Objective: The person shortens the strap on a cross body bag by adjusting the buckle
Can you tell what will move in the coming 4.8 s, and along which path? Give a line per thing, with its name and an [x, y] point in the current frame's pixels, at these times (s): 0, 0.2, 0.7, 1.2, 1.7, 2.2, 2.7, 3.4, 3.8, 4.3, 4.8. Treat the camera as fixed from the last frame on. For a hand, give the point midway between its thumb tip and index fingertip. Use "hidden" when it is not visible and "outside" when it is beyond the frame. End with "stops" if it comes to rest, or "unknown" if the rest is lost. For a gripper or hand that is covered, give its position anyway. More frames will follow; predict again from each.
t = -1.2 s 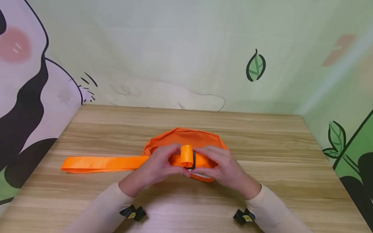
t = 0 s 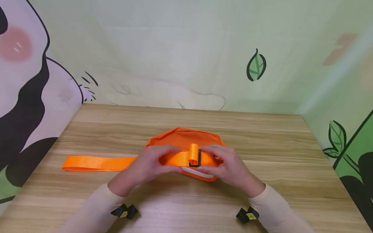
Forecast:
left hand: [180, 159] [175, 158] [159, 157] [158, 157] [195, 157] [190, 157] [192, 157] [192, 157] [189, 154] [189, 156] [190, 158]

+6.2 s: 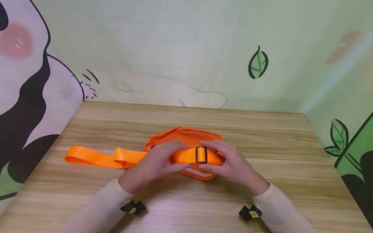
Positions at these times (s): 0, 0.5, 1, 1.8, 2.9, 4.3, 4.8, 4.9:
orange cross body bag with strap: [188, 144] [189, 144] [191, 143] [195, 143] [199, 142] [201, 142] [204, 145] [205, 146]
left hand: [187, 155] [187, 156] [180, 154] [177, 157] [159, 153] [148, 148] [146, 145] [146, 145]
right hand: [197, 154] [203, 154] [214, 150] [220, 150] [250, 141] [270, 133] [277, 131] [277, 130]

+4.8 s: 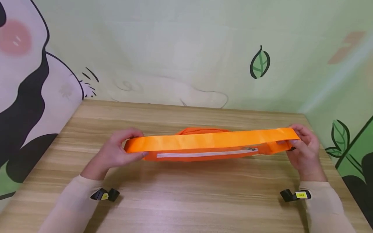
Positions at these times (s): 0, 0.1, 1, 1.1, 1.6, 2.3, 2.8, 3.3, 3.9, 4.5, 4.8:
orange cross body bag with strap: [205, 145] [206, 146] [202, 144] [202, 143] [203, 144] [202, 147] [205, 144] [207, 143] [205, 138] stops
left hand: [147, 145] [147, 145] [130, 135] [128, 132] [131, 135] [130, 131] [134, 138] [137, 139] [140, 134] [141, 144] [141, 150]
right hand: [278, 132] [279, 131] [263, 141] [259, 143] [262, 143] [261, 139] [268, 138] [277, 138] [264, 140] [259, 146] [255, 155]

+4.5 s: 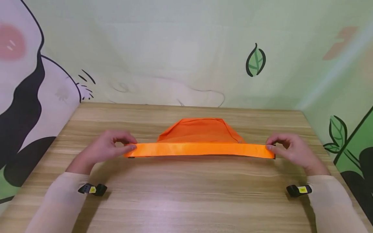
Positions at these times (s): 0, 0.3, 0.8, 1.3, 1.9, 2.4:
left hand: [139, 145] [138, 151] [138, 157] [140, 146] [140, 150] [139, 150]
right hand: [257, 144] [253, 153] [252, 157] [253, 149] [249, 151] [249, 150]

